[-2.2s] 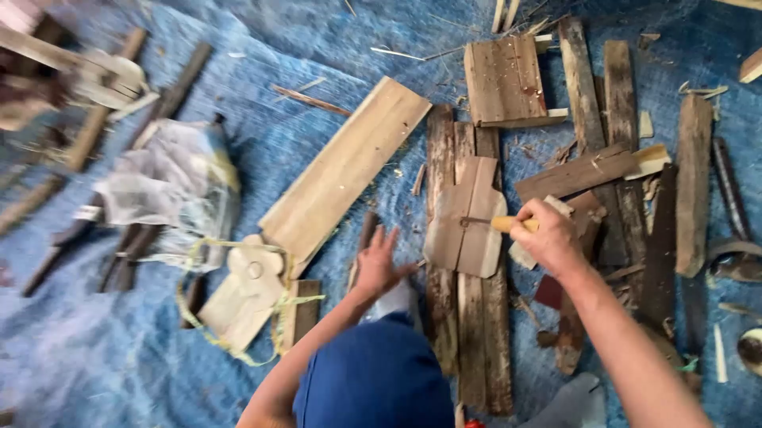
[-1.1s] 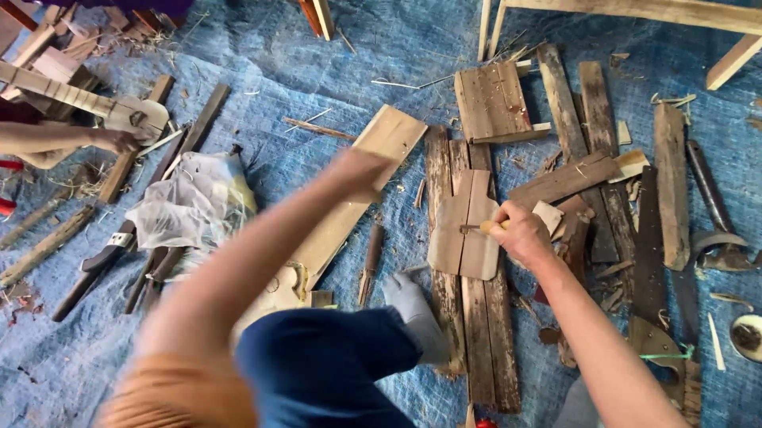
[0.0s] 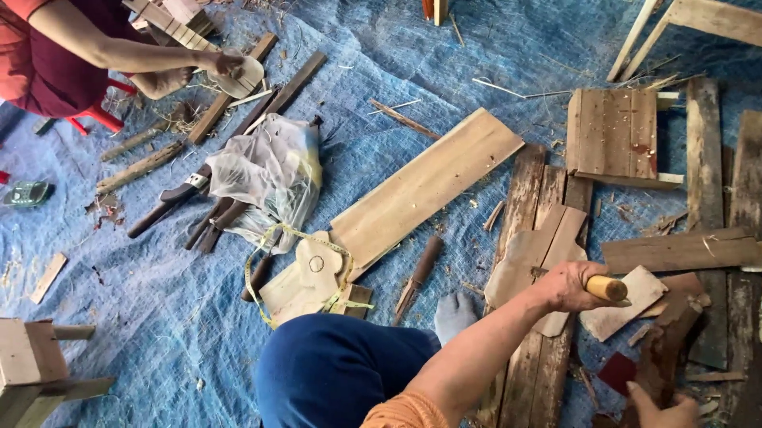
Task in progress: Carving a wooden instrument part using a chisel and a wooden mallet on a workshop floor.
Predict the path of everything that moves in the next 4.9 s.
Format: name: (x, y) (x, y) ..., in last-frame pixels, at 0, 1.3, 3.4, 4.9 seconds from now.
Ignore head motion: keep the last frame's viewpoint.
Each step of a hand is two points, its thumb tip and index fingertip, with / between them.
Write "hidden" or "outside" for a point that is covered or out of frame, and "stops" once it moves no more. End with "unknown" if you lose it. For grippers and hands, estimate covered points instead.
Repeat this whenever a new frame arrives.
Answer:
chisel with yellow wooden handle: (583, 282) (588, 293) (590, 291) (645, 394)
wooden club mallet: (661, 351) (667, 313) (697, 355) outside
left hand: (617, 305)/(605, 292) (616, 316)/(610, 306) (630, 322)/(623, 293) (506, 304)/(493, 288)
right hand: (634, 381)/(676, 406) (615, 362)/(645, 366) (698, 343)/(682, 361) (634, 415)/(666, 403)

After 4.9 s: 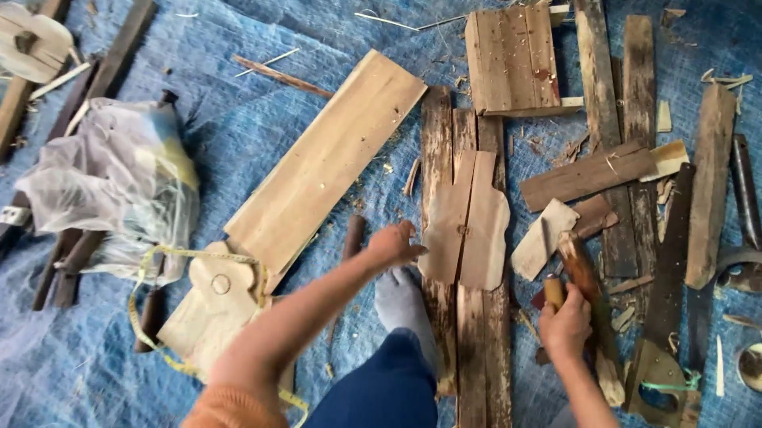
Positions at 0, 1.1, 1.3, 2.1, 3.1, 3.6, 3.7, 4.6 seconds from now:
chisel with yellow wooden handle: (552, 285) (542, 277) (538, 279) (523, 273) (510, 240) (505, 231) (501, 228) (514, 260)
left hand: (425, 252)/(410, 238) (431, 258)/(426, 238) (459, 291)/(451, 244) (473, 299)/(472, 253) (468, 290)/(469, 260) stops
right hand: (548, 304)/(568, 285) (490, 268)/(510, 253) (527, 295)/(542, 279) (540, 299)/(529, 273) (553, 254)/(537, 243) (544, 240)/(532, 233) (534, 234)/(526, 231) (557, 283)/(551, 270)

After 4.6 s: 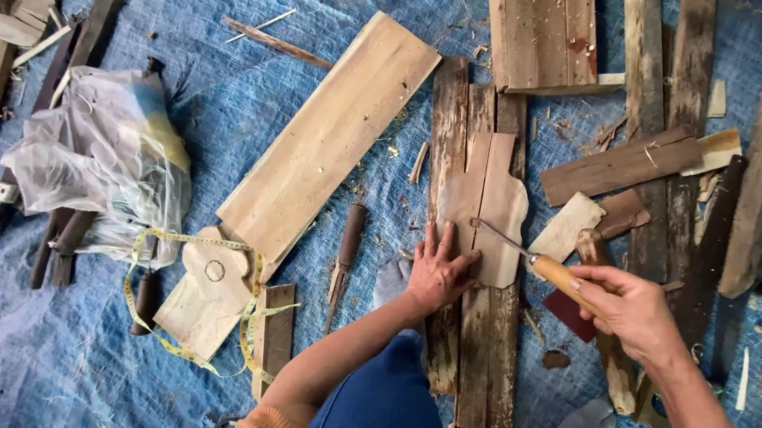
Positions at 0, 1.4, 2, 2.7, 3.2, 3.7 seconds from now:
chisel with yellow wooden handle: (532, 258) (512, 262) (524, 267) (538, 279) (539, 269) (545, 268)
wooden club mallet: (608, 327) (608, 327) (608, 327) (610, 308) (656, 376) (622, 341)
left hand: (475, 284)/(479, 251) (472, 283)/(476, 253) (545, 304)/(573, 243) (544, 293)/(554, 283) (554, 284)/(556, 271) (560, 283)/(557, 271)
right hand: (579, 289)/(572, 272) (534, 293)/(530, 288) (528, 291)/(537, 284) (584, 324)/(624, 312) (564, 374)/(586, 360) (578, 368)/(589, 352)

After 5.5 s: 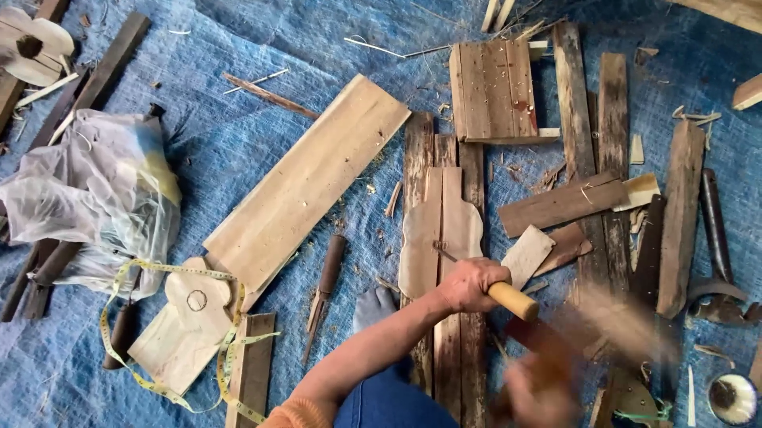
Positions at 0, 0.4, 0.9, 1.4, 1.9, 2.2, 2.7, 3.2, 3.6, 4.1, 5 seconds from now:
chisel with yellow wooden handle: (488, 285) (485, 288) (484, 289) (475, 278) (449, 300) (462, 293) (491, 280) (485, 263) (482, 266) (458, 288) (494, 299)
wooden club mallet: (577, 345) (585, 359) (560, 316) (544, 302) stops
left hand: (498, 298)/(499, 291) (492, 297)/(496, 291) (495, 301)/(497, 294) (419, 261)/(420, 234) (423, 272)/(412, 239) (421, 269)/(413, 240) (419, 270)/(413, 239) (419, 271)/(414, 240) (417, 273)/(414, 241) (412, 274)/(414, 241) (429, 282)/(420, 255)
right hand: (561, 360)/(537, 372) (514, 374)/(529, 365) (535, 323)/(570, 325) (492, 310)/(505, 290) (444, 352)/(460, 325) (471, 338)/(482, 313) (530, 303)/(536, 286) (518, 280)/(522, 266) (510, 285)/(515, 269) (463, 327)/(475, 304) (524, 320)/(510, 305)

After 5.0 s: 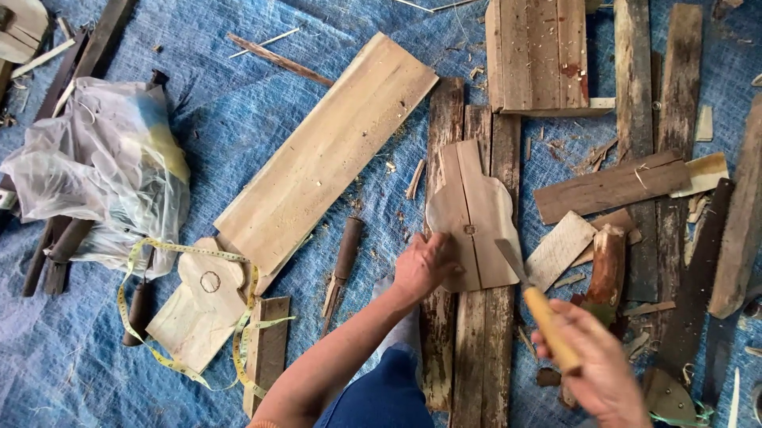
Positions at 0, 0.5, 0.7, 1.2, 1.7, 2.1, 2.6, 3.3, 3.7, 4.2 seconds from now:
chisel with yellow wooden handle: (531, 292) (519, 299) (517, 298) (512, 294) (507, 292) (535, 273) (543, 234) (538, 231) stops
left hand: (458, 269)/(448, 239) (475, 287)/(471, 265) (476, 295)/(476, 257) (475, 298)/(475, 261) (472, 298)/(471, 265) (470, 295)/(472, 257) (468, 291)/(465, 260) (469, 293)/(464, 266) stops
right hand: (566, 322)/(550, 301) (529, 344)/(537, 307) (529, 341)/(536, 302) (527, 333)/(527, 293) (522, 327)/(527, 296) (539, 314)/(551, 280) (502, 249)/(503, 242) (482, 245)/(485, 244) (482, 246)/(480, 238) (482, 244)/(478, 237)

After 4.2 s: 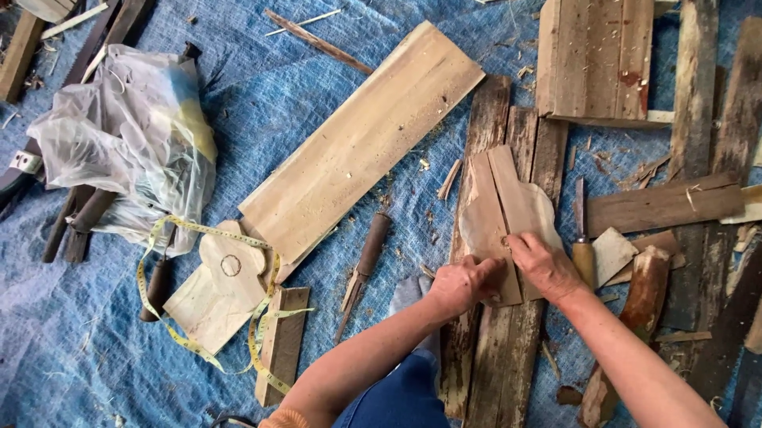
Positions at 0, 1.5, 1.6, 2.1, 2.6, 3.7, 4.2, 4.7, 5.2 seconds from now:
chisel with yellow wooden handle: (582, 243) (582, 243) (582, 243) (582, 243) (582, 243) (523, 193) (490, 190) (578, 306) (569, 320)
guitar-shaped wooden piece with centre split: (506, 227) (504, 225) (503, 226) (504, 223) (505, 229) (499, 236) (495, 251) (509, 256) (517, 253)
left hand: (495, 297)/(492, 271) (494, 302)/(492, 269) (495, 300)/(493, 267) (497, 298)/(493, 267) (495, 300)/(496, 267) (473, 257)/(454, 244) (497, 310)/(493, 296) (450, 284)/(474, 214) (463, 287)/(466, 229)
right hand: (513, 248)/(509, 240) (511, 244)/(509, 237) (511, 243)/(509, 235) (512, 249)/(513, 244) (537, 253)/(540, 235) (520, 239)/(533, 228) (493, 233)/(501, 210) (622, 364)/(614, 330) (598, 376)/(601, 354)

